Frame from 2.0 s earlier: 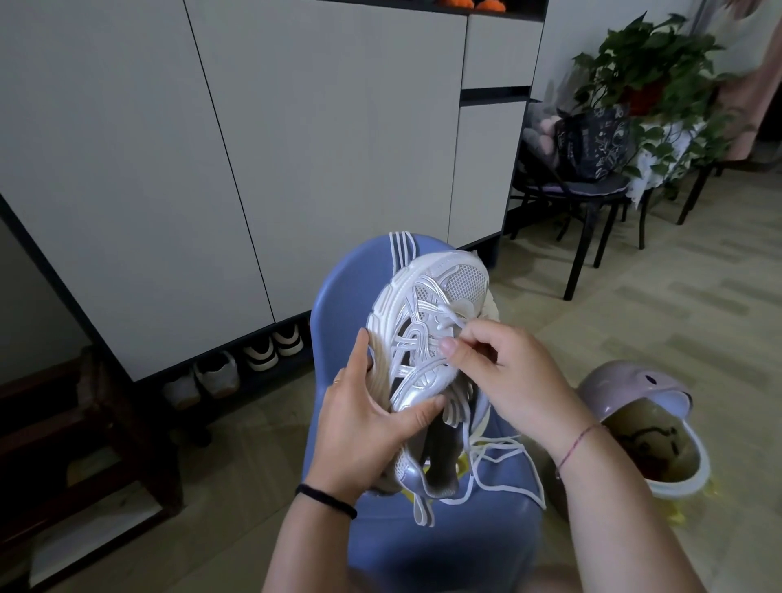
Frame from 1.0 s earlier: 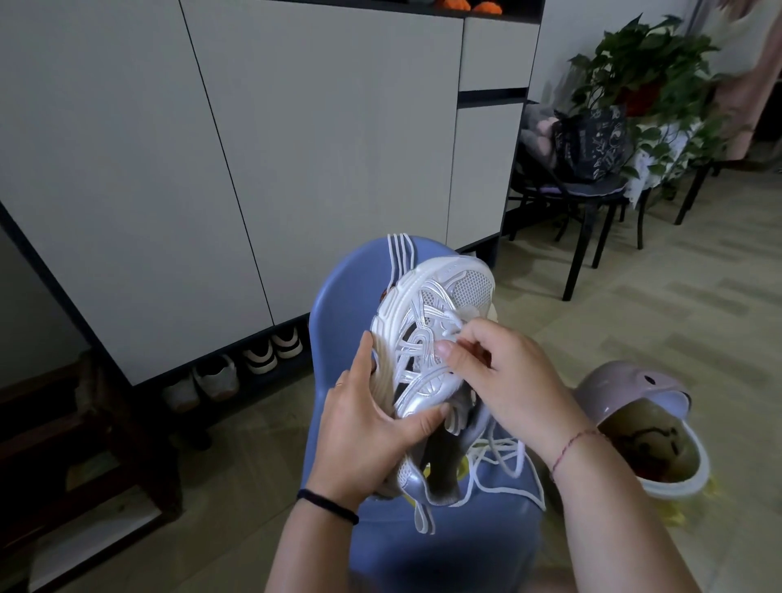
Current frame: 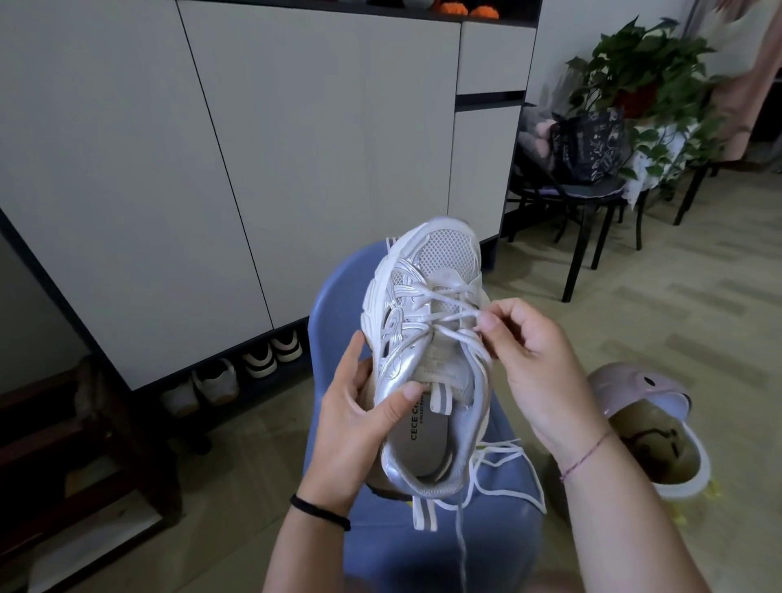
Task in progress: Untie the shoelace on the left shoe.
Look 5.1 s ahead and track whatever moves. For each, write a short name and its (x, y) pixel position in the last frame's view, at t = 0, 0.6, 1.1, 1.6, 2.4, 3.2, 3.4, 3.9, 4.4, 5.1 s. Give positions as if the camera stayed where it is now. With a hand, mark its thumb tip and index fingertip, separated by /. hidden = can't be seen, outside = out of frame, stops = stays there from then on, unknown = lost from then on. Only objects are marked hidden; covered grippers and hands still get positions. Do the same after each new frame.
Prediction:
white and silver sneaker: (428, 355) (426, 357) (427, 361) (423, 356) (408, 353) (401, 355) (398, 351) (409, 355) (425, 358) (424, 358)
white shoelace: (452, 320) (453, 317) (461, 317) (455, 310) (460, 313) (467, 314) (469, 312) (448, 320) (460, 324) (453, 318)
left hand: (434, 399)/(373, 324) (431, 395)/(371, 325) (422, 397)/(372, 330) (426, 386)/(372, 331) (399, 377)/(354, 327) (408, 369)/(362, 332) (390, 375)/(351, 333) (401, 368)/(364, 337) (420, 384)/(379, 339) (422, 389)/(379, 331)
right hand: (476, 313)/(469, 325) (481, 313)/(478, 313) (528, 291)/(517, 309) (475, 323)/(469, 314) (531, 299)/(489, 311) (551, 302)/(551, 305) (577, 305)/(588, 310) (480, 319)/(479, 312) (483, 312)/(467, 340) (479, 323)/(479, 331)

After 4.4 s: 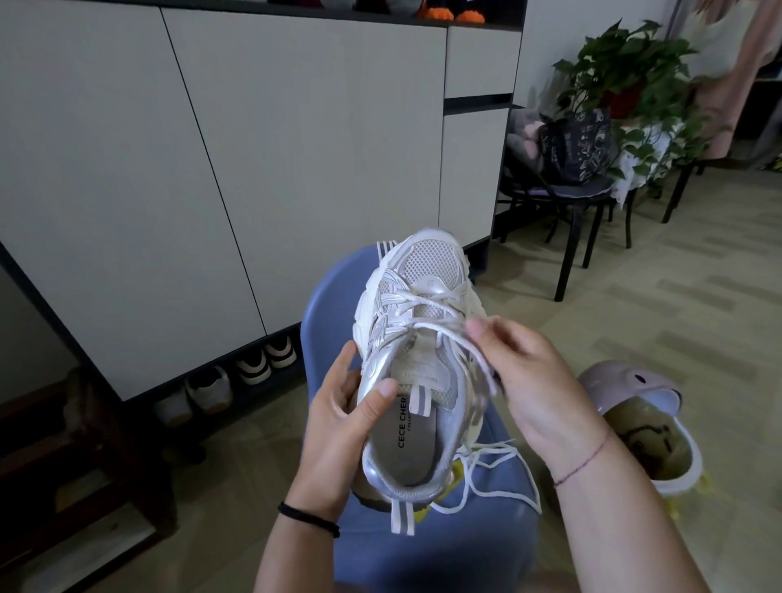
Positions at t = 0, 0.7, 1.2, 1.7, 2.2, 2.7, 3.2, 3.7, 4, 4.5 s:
white and silver sneaker: (415, 362) (414, 362) (395, 359) (419, 367) (429, 369) (427, 376) stops
white shoelace: (450, 328) (443, 322) (554, 358) (438, 326) (462, 330) (441, 333) (475, 338) (457, 332) (456, 323) (461, 321)
left hand: (411, 389)/(370, 344) (412, 394)/(370, 336) (389, 378)/(355, 340) (422, 410)/(368, 333) (439, 412)/(372, 330) (447, 421)/(391, 342) (448, 412)/(394, 341) (444, 423)/(384, 331) (438, 417)/(389, 345) (445, 420)/(376, 332)
right hand: (472, 315)/(457, 343) (469, 326)/(469, 334) (582, 282)/(563, 307) (448, 326)/(440, 325) (493, 295)/(482, 314) (435, 335)/(453, 352) (546, 295)/(542, 312) (446, 328)/(450, 347) (437, 328)/(459, 351) (450, 324)/(471, 350)

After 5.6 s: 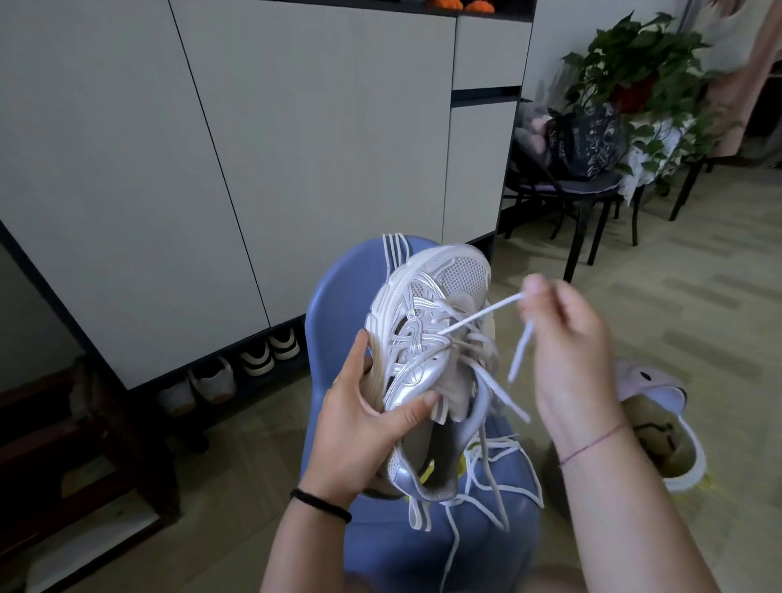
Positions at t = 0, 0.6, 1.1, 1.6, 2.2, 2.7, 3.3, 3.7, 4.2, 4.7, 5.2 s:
white and silver sneaker: (428, 367) (429, 372) (433, 368) (421, 358) (425, 362) (415, 355) (404, 361) (410, 357) stops
white shoelace: (470, 328) (441, 327) (462, 327) (460, 324) (456, 315) (456, 309) (465, 323) (447, 318) (456, 317) (472, 316) (457, 322)
left hand: (445, 397)/(370, 322) (447, 410)/(375, 327) (450, 405)/(388, 332) (433, 383)/(365, 323) (427, 399)/(371, 324) (416, 386)/(360, 327) (394, 386)/(346, 331) (403, 386)/(354, 329) stops
right hand: (534, 275)/(520, 308) (435, 329)/(455, 340) (487, 290)/(474, 313) (491, 304)/(486, 315) (498, 293)/(489, 305) (476, 317)/(475, 321) (563, 283)/(557, 303) (474, 304)/(468, 335) (507, 299)/(503, 312) (522, 301)/(523, 292) (469, 316)/(467, 324)

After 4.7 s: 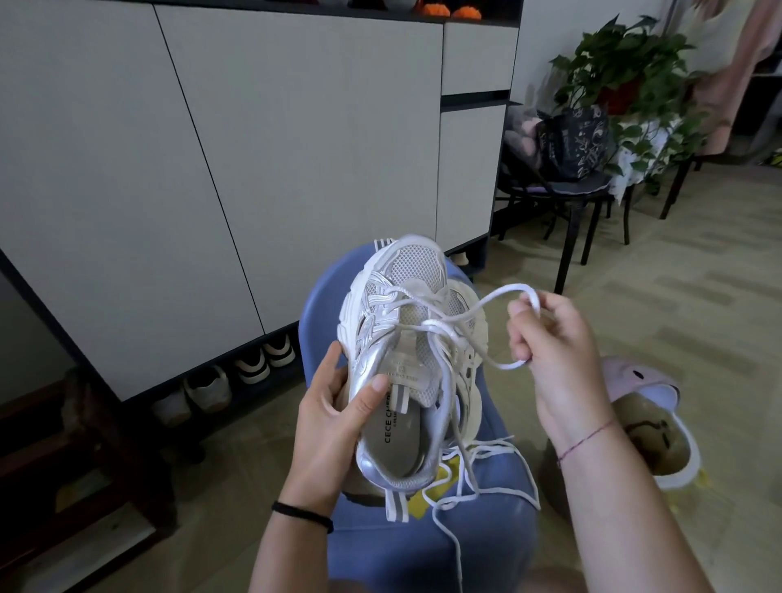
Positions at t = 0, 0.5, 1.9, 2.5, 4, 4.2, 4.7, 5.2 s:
white and silver sneaker: (398, 363) (404, 364) (416, 375) (422, 381) (417, 383) stops
white shoelace: (462, 320) (448, 326) (436, 329) (437, 335) (467, 340) (451, 330) (435, 341) (493, 337)
left hand: (390, 389)/(344, 335) (395, 392)/(349, 334) (436, 412)/(357, 332) (443, 419)/(370, 336) (432, 417)/(362, 335) stops
right hand: (511, 304)/(512, 295) (459, 320)/(457, 328) (432, 331)/(435, 326) (423, 337)/(451, 348) (504, 308)/(502, 310) (450, 318)/(450, 323) (431, 330)/(445, 340) (634, 299)/(618, 306)

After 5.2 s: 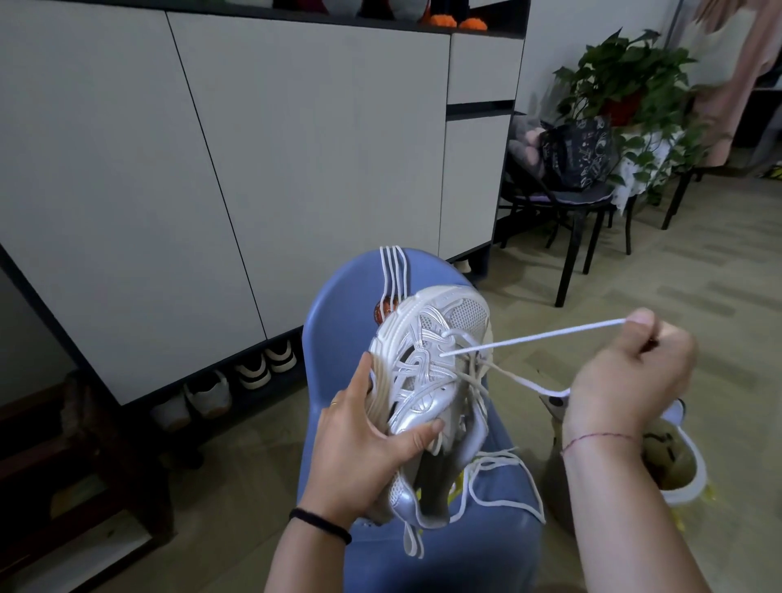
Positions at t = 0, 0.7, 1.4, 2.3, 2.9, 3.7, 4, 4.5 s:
white and silver sneaker: (428, 399) (429, 397) (447, 403) (432, 397) (428, 396) (420, 381) (423, 383) (427, 384)
white shoelace: (501, 347) (447, 350) (511, 348) (451, 350) (577, 364) (465, 324) (467, 321) (468, 346)
left hand: (444, 426)/(372, 344) (448, 428)/(374, 342) (464, 439)/(393, 347) (451, 432)/(377, 343) (443, 432)/(377, 341) (430, 415)/(378, 349) (434, 423)/(379, 337) (440, 421)/(384, 343)
right hand: (646, 312)/(629, 318) (439, 347)/(461, 357) (625, 297)/(606, 319) (441, 345)/(459, 361) (662, 284)/(625, 312) (474, 325)/(480, 335) (466, 328)/(468, 314) (470, 311)/(472, 365)

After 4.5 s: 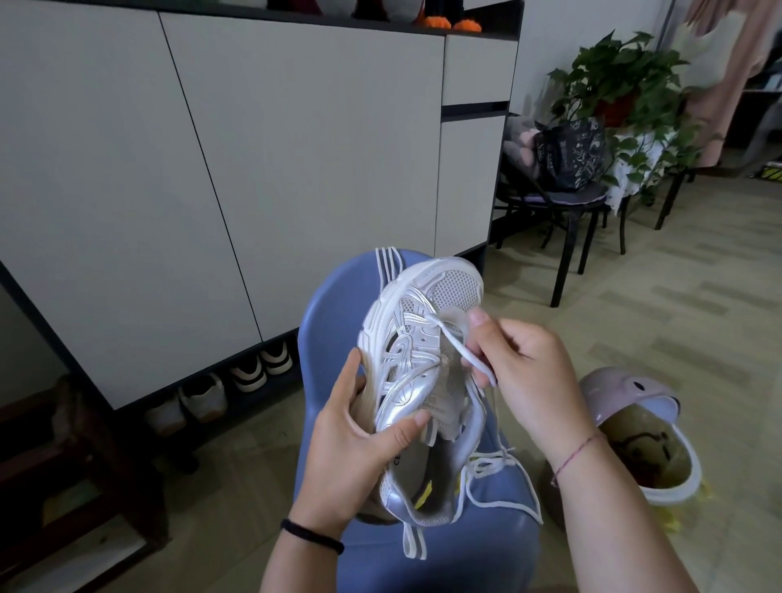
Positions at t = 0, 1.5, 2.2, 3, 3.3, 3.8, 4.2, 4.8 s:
white and silver sneaker: (423, 385) (435, 394) (437, 395) (436, 393) (436, 393) (434, 392) (415, 390) (427, 388)
white shoelace: (464, 347) (460, 328) (478, 344) (497, 332) (480, 343) (471, 343) (525, 326) (465, 339)
left hand: (436, 423)/(380, 345) (445, 435)/(387, 350) (447, 437)/(390, 347) (446, 429)/(385, 343) (448, 429)/(380, 345) (440, 429)/(388, 347) (414, 417)/(369, 348) (429, 421)/(369, 346)
right hand: (466, 312)/(468, 366) (464, 318)/(481, 347) (477, 313)/(480, 340) (545, 310)/(540, 314) (491, 311)/(490, 323) (475, 321)/(470, 339) (644, 291)/(640, 308) (464, 334)/(460, 334)

